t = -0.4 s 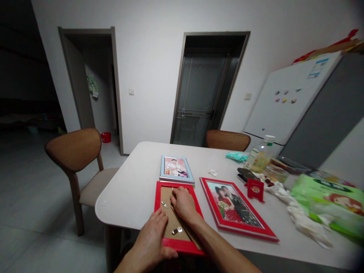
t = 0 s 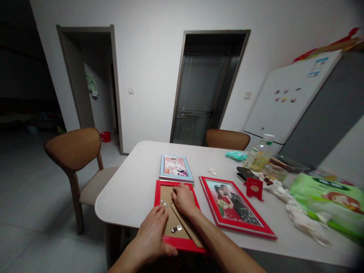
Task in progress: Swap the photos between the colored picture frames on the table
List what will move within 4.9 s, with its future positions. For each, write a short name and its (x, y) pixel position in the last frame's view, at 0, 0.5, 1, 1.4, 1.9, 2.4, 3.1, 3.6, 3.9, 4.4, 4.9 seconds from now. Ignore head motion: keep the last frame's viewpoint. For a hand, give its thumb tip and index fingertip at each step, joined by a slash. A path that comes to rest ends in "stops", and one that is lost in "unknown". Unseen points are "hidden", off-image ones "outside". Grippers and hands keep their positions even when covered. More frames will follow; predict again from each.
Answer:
brown backing board with stand: (176, 214) (179, 211) (183, 209) (166, 203) (136, 204) (131, 204) stops
purple wedding photo with cream back: hidden hidden hidden hidden (179, 211) (174, 203) (152, 207) (155, 208) (154, 207) (159, 188) (184, 211)
left hand: (176, 262)/(169, 215) (176, 260)/(173, 217) (177, 252)/(168, 204) (148, 198)/(143, 188) (122, 202)/(119, 191) (189, 233)/(191, 206) (136, 216)/(135, 204) (142, 223)/(145, 209) (155, 236)/(162, 212) (155, 203)/(154, 188) (167, 229)/(169, 209)
right hand: (174, 192)/(174, 191) (178, 211)/(178, 203) (186, 217)/(182, 202) (179, 206)/(176, 192) (198, 210)/(195, 196) (191, 198)/(195, 181) (197, 205)/(195, 194) (195, 205)/(193, 197) (171, 204)/(169, 193) (170, 194)/(170, 185) (197, 202)/(191, 189)

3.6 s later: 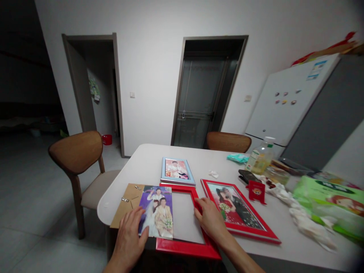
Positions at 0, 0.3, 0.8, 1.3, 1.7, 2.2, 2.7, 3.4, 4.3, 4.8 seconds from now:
brown backing board with stand: (132, 205) (132, 205) (132, 205) (132, 205) (132, 205) (137, 207) (146, 202) (188, 216) stops
purple wedding photo with cream back: (156, 212) (156, 210) (161, 191) (186, 214) (183, 213) (181, 214) (182, 213) hidden hidden hidden
left hand: (144, 226)/(146, 212) (157, 239)/(163, 215) (157, 206)/(156, 191) (169, 232)/(170, 212) (169, 234)/(174, 218) (129, 234)/(133, 212) (134, 224)/(138, 207) (173, 239)/(174, 224) (178, 256)/(172, 221) (179, 256)/(172, 222)
right hand: (197, 208)/(194, 200) (173, 207)/(170, 196) (171, 197)/(171, 188) (199, 205)/(193, 193) (194, 202)/(188, 195) (166, 211)/(163, 203) (157, 222)/(151, 203) (197, 237)/(189, 222) (194, 219)/(190, 217) (187, 247)/(180, 243)

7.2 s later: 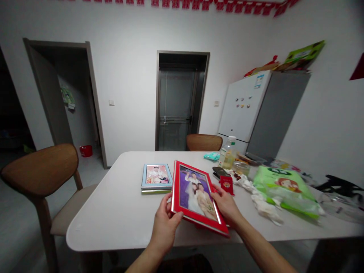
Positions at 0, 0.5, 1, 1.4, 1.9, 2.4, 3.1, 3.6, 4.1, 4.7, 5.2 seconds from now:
red picture frame: (197, 196) (209, 202) stops
purple wedding photo with cream back: (197, 195) (209, 200) stops
light blue picture frame: (157, 175) (157, 175) (156, 176) (149, 191) (156, 205) (153, 220) (156, 225) stops
brown backing board with stand: hidden hidden hidden hidden (146, 205) (146, 218) (148, 223) (147, 223) (144, 221) (147, 222) (150, 224)
pink portrait photo with cream back: (157, 174) (157, 174) (156, 175) (149, 189) hidden hidden hidden hidden hidden hidden hidden
left hand: (185, 213)/(175, 194) (192, 227)/(189, 208) (156, 205)/(151, 198) (148, 200)/(149, 197) (153, 237)/(162, 219) (152, 260)/(157, 226) outside/(155, 242) (148, 272)/(150, 248) (147, 269)/(149, 249) (147, 268)/(151, 246) (149, 270)/(151, 239)
right hand: (212, 191)/(211, 183) (218, 193)/(215, 188) (160, 192)/(156, 186) (151, 210)/(147, 204) (173, 191)/(169, 184) (174, 214)/(170, 201) (176, 222)/(172, 209) (169, 212)/(165, 211) (155, 248)/(150, 247) (140, 221)/(139, 222) (152, 202)/(152, 202)

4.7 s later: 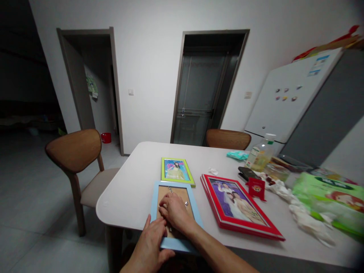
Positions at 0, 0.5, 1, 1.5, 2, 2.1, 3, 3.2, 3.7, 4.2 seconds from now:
brown backing board with stand: (175, 212) (175, 213) (175, 213) (178, 207) (137, 204) (134, 205) (130, 205) stops
pink portrait photo with cream back: hidden hidden hidden hidden (177, 213) (177, 213) (180, 206) (176, 198) (152, 208) (155, 209)
left hand: (169, 252)/(173, 232) (170, 254)/(172, 226) (168, 254)/(173, 230) (165, 237)/(164, 210) (128, 206)/(128, 196) (124, 206)/(124, 197) (190, 239)/(192, 213) (179, 224)/(187, 207) (140, 221)/(136, 208) (153, 234)/(154, 214)
right hand: (161, 207)/(159, 208) (172, 192)/(171, 191) (178, 210)/(177, 204) (180, 213)/(176, 202) (184, 205)/(181, 196) (189, 207)/(187, 198) (195, 197)/(198, 181) (194, 197)/(197, 182) (197, 206)/(196, 195) (180, 208)/(177, 195)

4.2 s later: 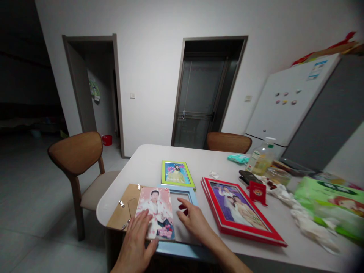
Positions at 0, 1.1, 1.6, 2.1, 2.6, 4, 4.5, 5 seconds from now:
brown backing board with stand: (129, 206) (129, 206) (129, 206) (129, 206) (133, 209) (182, 216) stops
pink portrait photo with cream back: (155, 213) (181, 217) (184, 217) (178, 217) (181, 217) hidden hidden hidden
left hand: (153, 239)/(155, 218) (165, 243)/(168, 222) (167, 250)/(170, 224) (170, 238)/(175, 231) (122, 236)/(127, 213) (177, 254)/(176, 229) stops
right hand: (180, 212)/(177, 199) (194, 207)/(190, 192) (194, 202)/(190, 193) (185, 210)/(184, 206) (151, 224)/(149, 211) (193, 225)/(187, 215) (192, 212)/(190, 212) (186, 244)/(177, 240)

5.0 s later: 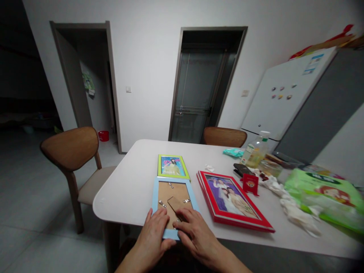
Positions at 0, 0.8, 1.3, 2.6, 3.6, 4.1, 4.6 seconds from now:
light blue picture frame: (175, 206) (175, 207) (175, 207) (175, 208) (186, 183) (239, 193) (232, 194)
brown backing board with stand: (175, 206) (173, 204) (174, 204) (174, 206) (182, 181) hidden hidden
left hand: (171, 242)/(172, 220) (170, 243)/(171, 226) (169, 242)/(171, 229) (168, 242)/(171, 220) (187, 209)/(185, 200) (222, 209)/(214, 190) (193, 204)/(188, 189)
right hand: (181, 233)/(172, 230) (171, 212)/(164, 211) (167, 208)/(159, 207) (183, 231)/(174, 232) (203, 201)/(197, 194) (255, 193)/(248, 182) (214, 184)/(209, 176)

